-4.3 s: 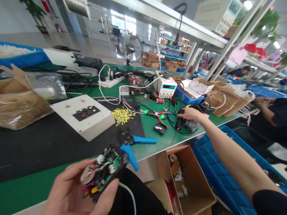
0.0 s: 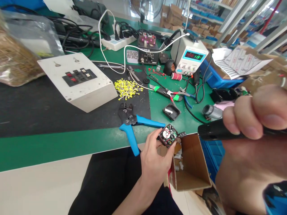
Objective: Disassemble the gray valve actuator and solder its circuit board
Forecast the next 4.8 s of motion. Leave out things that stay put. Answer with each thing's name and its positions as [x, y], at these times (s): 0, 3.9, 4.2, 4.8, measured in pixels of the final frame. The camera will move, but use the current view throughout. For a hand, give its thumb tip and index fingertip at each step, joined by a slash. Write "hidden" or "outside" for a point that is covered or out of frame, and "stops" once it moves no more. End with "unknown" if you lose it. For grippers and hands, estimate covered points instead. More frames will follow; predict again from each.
black electric screwdriver: [240, 128] hidden [226, 180] [239, 192]
left hand: [173, 144]/[164, 130] [169, 147]/[174, 137] stops

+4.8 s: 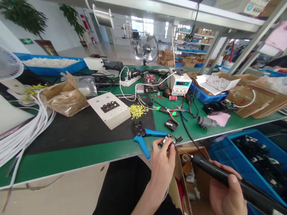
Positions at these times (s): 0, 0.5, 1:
black electric screwdriver: [231, 181] [244, 170] [233, 134]
left hand: [171, 147]/[173, 140] [171, 147]/[170, 136] [172, 146]/[168, 137]
right hand: [230, 175]/[226, 170] outside/[258, 153] outside/[230, 116]

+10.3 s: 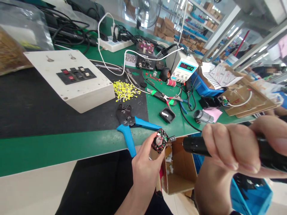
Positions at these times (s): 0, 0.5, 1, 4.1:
black electric screwdriver: [233, 149] [228, 144] [227, 137] hidden
right hand: outside outside/[278, 149] unknown

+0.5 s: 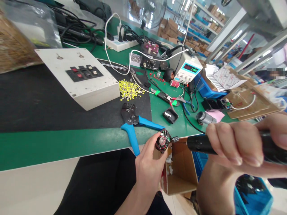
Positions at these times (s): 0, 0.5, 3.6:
black electric screwdriver: [235, 146] [235, 139] hidden

